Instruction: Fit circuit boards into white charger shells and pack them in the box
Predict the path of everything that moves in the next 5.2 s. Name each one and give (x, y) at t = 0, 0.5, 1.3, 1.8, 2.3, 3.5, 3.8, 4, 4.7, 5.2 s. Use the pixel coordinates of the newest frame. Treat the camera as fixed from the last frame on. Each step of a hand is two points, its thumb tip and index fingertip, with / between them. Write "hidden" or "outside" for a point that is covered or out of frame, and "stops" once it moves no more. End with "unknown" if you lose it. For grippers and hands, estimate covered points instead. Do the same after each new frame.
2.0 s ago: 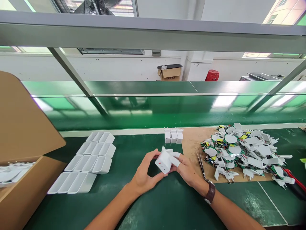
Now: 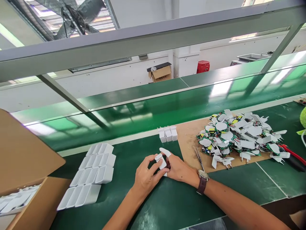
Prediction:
white charger with plug cap: (161, 162) (156, 138) stops
white charger shell: (105, 174) (105, 174) (89, 180) (140, 157) (153, 157) (156, 161) (155, 163) (154, 165) (153, 165) (155, 161)
circuit board with white plug cap: hidden hidden hidden hidden (204, 143) (173, 163) (173, 162) (173, 162) (173, 162) (168, 156)
left hand: (165, 168)/(163, 162) (157, 140)/(156, 136) (94, 181)/(90, 174) (144, 164)/(141, 164) (156, 165)/(156, 156) (157, 170)/(154, 154) (158, 169)/(152, 151) (158, 168)/(153, 152) (157, 168)/(153, 152) (154, 169)/(151, 149)
right hand: (163, 172)/(159, 150) (163, 172)/(160, 153) (165, 169)/(158, 161) (163, 175)/(160, 164) (209, 149)/(203, 150) (179, 166)/(168, 152) (179, 165)/(168, 153) (179, 164)/(172, 160) (180, 166)/(174, 160) (175, 161)/(166, 150)

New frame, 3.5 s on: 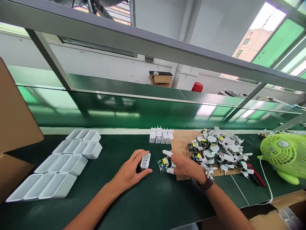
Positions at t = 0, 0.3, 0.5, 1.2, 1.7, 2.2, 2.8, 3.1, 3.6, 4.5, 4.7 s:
circuit board with white plug cap: (165, 165) (166, 164) (165, 164) (166, 163) (165, 156) (157, 158) (157, 158) (158, 157) stops
right hand: (171, 169)/(162, 153) (171, 167)/(163, 154) (171, 167)/(165, 161) (171, 169)/(167, 161) (170, 162)/(165, 150) (165, 163)/(156, 149) (165, 164)/(157, 148) stops

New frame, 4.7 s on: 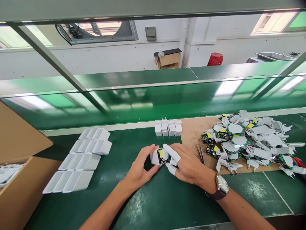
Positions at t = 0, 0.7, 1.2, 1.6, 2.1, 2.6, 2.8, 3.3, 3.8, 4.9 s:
white charger shell: (156, 157) (160, 157) (158, 154) (159, 155) (161, 158) (162, 156) (162, 157) (161, 157) (163, 163) (151, 128)
circuit board with white plug cap: (164, 156) (166, 159) (158, 151) (159, 152) (158, 157) (157, 155) (156, 156) (154, 157) (162, 160) (151, 125)
left hand: (157, 163)/(155, 145) (159, 163)/(161, 150) (150, 153)/(147, 137) (153, 160)/(142, 140) (151, 157)/(146, 141) (150, 153)/(152, 150) (148, 153)/(150, 149) (146, 152)/(147, 145) (163, 169)/(165, 163) (156, 134)/(153, 128)
right hand: (171, 163)/(160, 147) (164, 165)/(164, 144) (164, 162)/(157, 152) (165, 159)/(158, 152) (165, 162)/(158, 155) (164, 163)/(159, 155) (165, 162)/(158, 152) (166, 163)/(157, 152) (161, 173)/(158, 146) (167, 173)/(162, 152)

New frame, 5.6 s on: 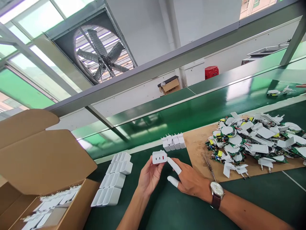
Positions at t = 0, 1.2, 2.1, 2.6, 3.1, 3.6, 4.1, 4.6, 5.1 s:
white charger shell: (160, 157) (161, 147) stops
circuit board with white plug cap: (160, 155) (160, 143) stops
white charger shell: (126, 167) hidden (164, 164) (164, 167) (164, 165) (166, 166) (165, 168) (162, 163) (163, 166)
circuit board with white plug cap: hidden hidden hidden (234, 123) (179, 165) (183, 164) (177, 162) (169, 166) (168, 166)
left hand: (153, 155)/(158, 151) (144, 149)/(141, 142) (167, 171)/(167, 167) (164, 175)/(166, 170) (163, 172)/(164, 171) (166, 174)/(160, 156) (166, 170)/(163, 158) (161, 168)/(162, 165) (157, 165)/(159, 165)
right hand: (172, 176)/(165, 158) (174, 177)/(166, 171) (202, 153)/(197, 147) (235, 132)/(226, 124) (179, 162)/(181, 163) (191, 167)/(180, 155) (187, 165)/(177, 162) (179, 166)/(167, 160) (178, 167)/(166, 160)

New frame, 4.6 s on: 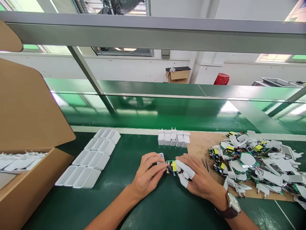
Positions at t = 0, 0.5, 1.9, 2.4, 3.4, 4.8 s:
circuit board with white plug cap: (174, 167) (173, 167) (167, 186) (167, 188) (177, 167) (178, 167)
left hand: (163, 166)/(168, 166) (159, 162)/(162, 163) (166, 176)/(170, 180) (165, 180)/(170, 182) (162, 177)/(159, 148) (163, 167)/(166, 155)
right hand: (184, 171)/(175, 161) (183, 171)/(176, 161) (187, 195)/(170, 187) (187, 197)/(171, 189) (186, 172)/(181, 159) (185, 177)/(179, 159)

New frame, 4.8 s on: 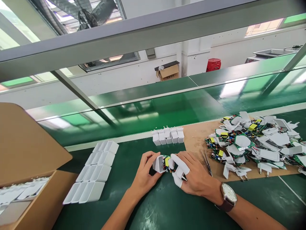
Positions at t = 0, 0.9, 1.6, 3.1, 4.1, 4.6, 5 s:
white charger shell: (159, 164) (160, 166) (162, 168) (165, 165) (162, 175) (165, 173) (169, 164)
circuit board with white plug cap: (170, 164) (169, 165) (170, 169) (159, 166) (160, 163) (162, 165) (166, 157)
left hand: (160, 167)/(161, 154) (161, 168)/(163, 156) (165, 172)/(166, 157) (160, 169)/(154, 151) (170, 187)/(159, 160) (172, 184)/(164, 161) (162, 165)/(161, 153)
right hand: (180, 172)/(168, 157) (178, 174)/(168, 154) (172, 175)/(164, 158) (170, 171)/(161, 164) (164, 167)/(164, 174) (166, 164)/(165, 177) (169, 167)/(170, 159)

